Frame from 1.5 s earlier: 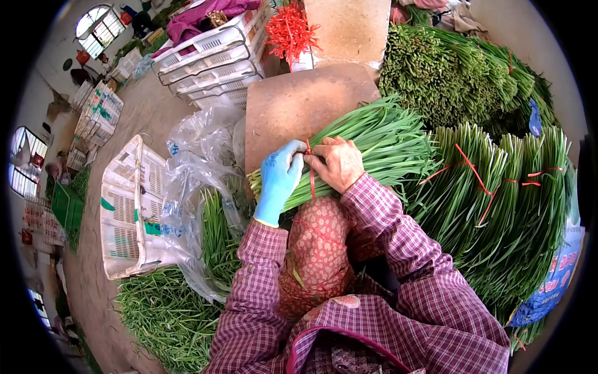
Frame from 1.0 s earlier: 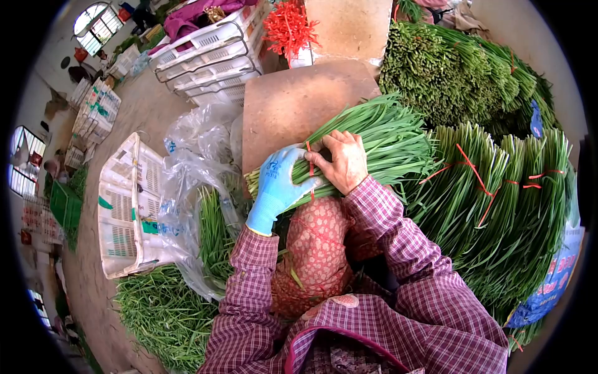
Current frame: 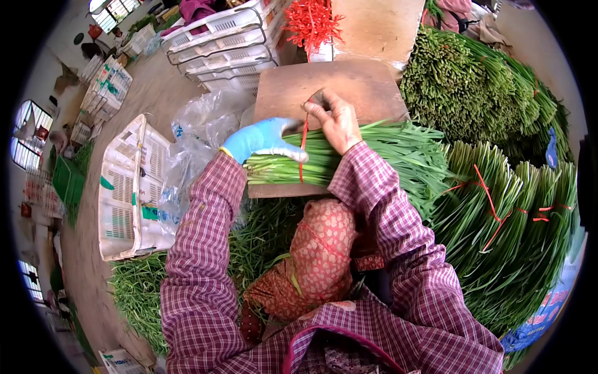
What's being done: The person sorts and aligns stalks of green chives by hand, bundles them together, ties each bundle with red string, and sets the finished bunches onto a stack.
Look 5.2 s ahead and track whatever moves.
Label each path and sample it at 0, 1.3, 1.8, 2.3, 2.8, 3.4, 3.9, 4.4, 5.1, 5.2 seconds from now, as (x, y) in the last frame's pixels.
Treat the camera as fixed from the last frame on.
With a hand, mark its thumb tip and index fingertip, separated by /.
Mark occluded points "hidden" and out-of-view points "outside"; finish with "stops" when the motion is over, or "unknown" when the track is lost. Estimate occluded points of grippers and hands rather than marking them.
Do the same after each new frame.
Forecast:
tied bundle of green chives: (350, 157) (358, 149) (363, 150) (288, 140) (175, 104) (255, 80) (289, 74) (364, 112) (374, 128) (367, 132)
red tying string: (304, 140) (319, 114) (311, 114) (290, 135) (252, 151) (296, 137) (315, 132) (326, 131) (318, 137) (316, 135)
left hand: (302, 161)/(302, 130) (316, 126)/(312, 131) (310, 136)/(298, 123) (250, 193)/(308, 196) (144, 118)/(169, 82) (270, 158)/(258, 115) (300, 126)/(292, 96) (358, 97)/(350, 78) (294, 171)/(297, 109) (300, 177)/(304, 115)
right hand: (304, 108)/(310, 106) (325, 87)/(322, 92) (311, 118)/(315, 118) (301, 83)/(291, 89) (274, 102)/(265, 108) (310, 105)/(306, 111) (329, 111)/(323, 112) (354, 143)/(347, 140) (308, 97)/(311, 103) (314, 101)/(311, 106)

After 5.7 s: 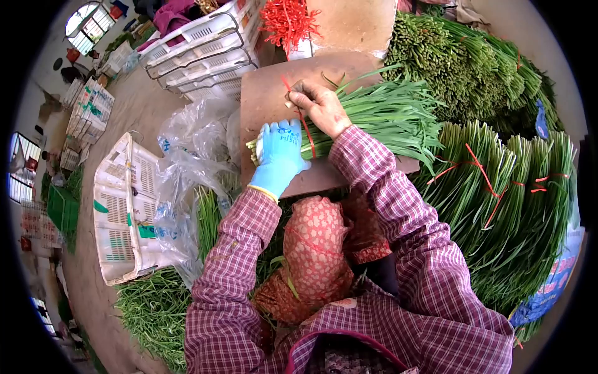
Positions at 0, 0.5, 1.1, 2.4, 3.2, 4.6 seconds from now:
tied bundle of green chives: (360, 120) (368, 118) (369, 126) (489, 277) hidden hidden
red tying string: (306, 129) (311, 131) (314, 139) (468, 293) hidden hidden
left hand: (307, 166)/(291, 128) (319, 161)/(299, 124) (319, 155)/(305, 124) (484, 275)/(510, 295) (468, 199)/(489, 135) (292, 245)/(287, 229)
right hand: (293, 95)/(292, 99) (292, 89)/(287, 90) (317, 194)/(316, 188) (460, 303)/(511, 254) unknown

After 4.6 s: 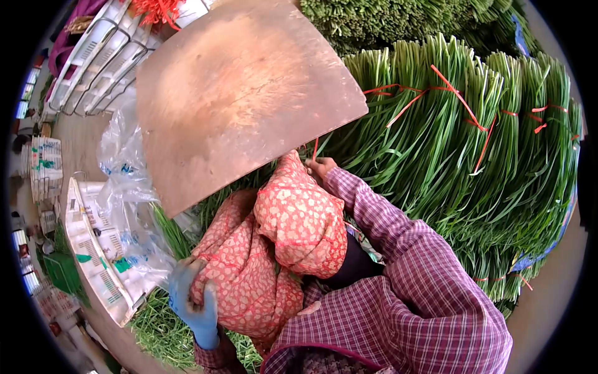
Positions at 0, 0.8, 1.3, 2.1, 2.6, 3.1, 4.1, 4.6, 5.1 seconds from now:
red tying string: (316, 150) (274, 47) (211, 160) (191, 145) stops
clear plastic bag with blue print: (136, 220) (136, 220) (136, 220) (162, 218) (163, 208) (160, 207) (127, 221) stops
loose bunch of green chives: hidden hidden (154, 258) (154, 258) (169, 239) (178, 227) (154, 259) (137, 254) (144, 251)
left hand: (209, 283)/(197, 266) (189, 317)/(173, 308) (174, 299)/(168, 293) (207, 237)/(201, 227) (177, 198)/(166, 194) (192, 194)/(177, 196) (167, 267)/(158, 260) (163, 264)/(136, 246) (156, 247)/(146, 238)
right hand: (305, 160)/(306, 166) (263, 174)/(270, 156) (156, 150)/(163, 126) (158, 166)/(160, 160) (160, 154)/(158, 147) (156, 160)/(154, 150) (153, 262)/(136, 227) (143, 261)/(134, 223) (147, 250)/(144, 233)

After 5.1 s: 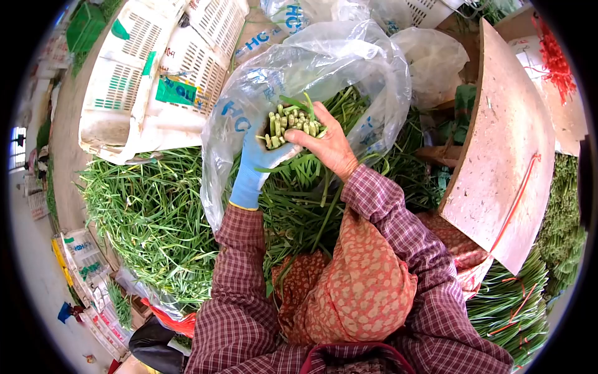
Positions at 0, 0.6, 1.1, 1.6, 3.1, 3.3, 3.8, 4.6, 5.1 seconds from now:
loose bunch of green chives: (292, 140) (301, 133) (299, 137) (303, 150) outside outside outside (213, 335) (193, 337)
left hand: (299, 146)/(286, 116) (299, 134)/(292, 110) (300, 138)/(289, 116) (166, 154)/(166, 145) outside/(400, 334) outside/(374, 348) (292, 373)/(327, 356) (214, 348)/(222, 315) (205, 354)/(209, 336)
right hand: (286, 138)/(293, 108) (304, 128)/(311, 106) (290, 134)/(299, 96) (358, 99)/(364, 94) unknown

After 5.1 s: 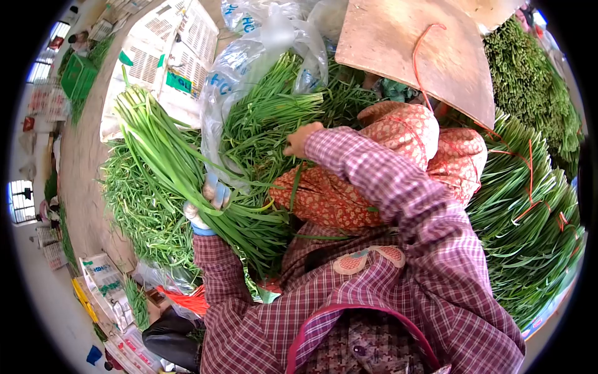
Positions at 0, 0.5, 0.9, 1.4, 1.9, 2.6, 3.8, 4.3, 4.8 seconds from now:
loose bunch of green chives: (182, 173) (204, 151) (237, 124) (240, 119) (251, 122) (247, 115) (212, 112) (204, 119) (198, 124)
left hand: (190, 205)/(195, 170) (218, 174)/(224, 159) (275, 187)/(264, 149) (268, 175)/(248, 133) (267, 169)/(252, 138) (265, 160)/(244, 126) (181, 148)/(180, 102) (180, 148)/(185, 98) (175, 152)/(176, 104)
right hand: (284, 156)/(295, 145) (248, 122)/(263, 87) (239, 110)/(248, 90) (280, 83)/(240, 34) outside (281, 70)/(291, 49) (313, 42)/(318, 37) (262, 105)/(260, 88) (346, 80)/(352, 74)

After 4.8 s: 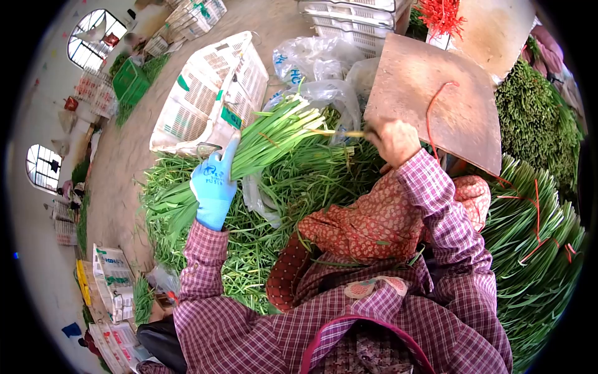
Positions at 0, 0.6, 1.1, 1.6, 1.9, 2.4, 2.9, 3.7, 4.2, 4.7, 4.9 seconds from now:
loose bunch of green chives: (250, 154) (262, 156) (267, 160) (253, 162) (261, 165) (268, 163) (270, 167) (271, 166) (236, 174) (258, 180) (256, 178)
left hand: (227, 172)/(237, 135) (239, 170)/(252, 132) (234, 176)/(255, 138) (220, 182)/(236, 145) (229, 175)/(253, 141) (241, 174)/(262, 142) (240, 177)/(267, 146) (234, 180)/(257, 148) (196, 189)/(214, 161) (222, 181)/(248, 161) (218, 187)/(243, 164)
right hand: (367, 135)/(373, 130) (330, 126)/(327, 124) (307, 130)/(313, 115) (395, 134)/(401, 128) (306, 142)/(307, 125) (322, 108)/(318, 105) (362, 83)/(346, 80) (351, 127)/(355, 121) (377, 138)/(382, 130) (309, 151)/(314, 139) (334, 135)/(333, 129)

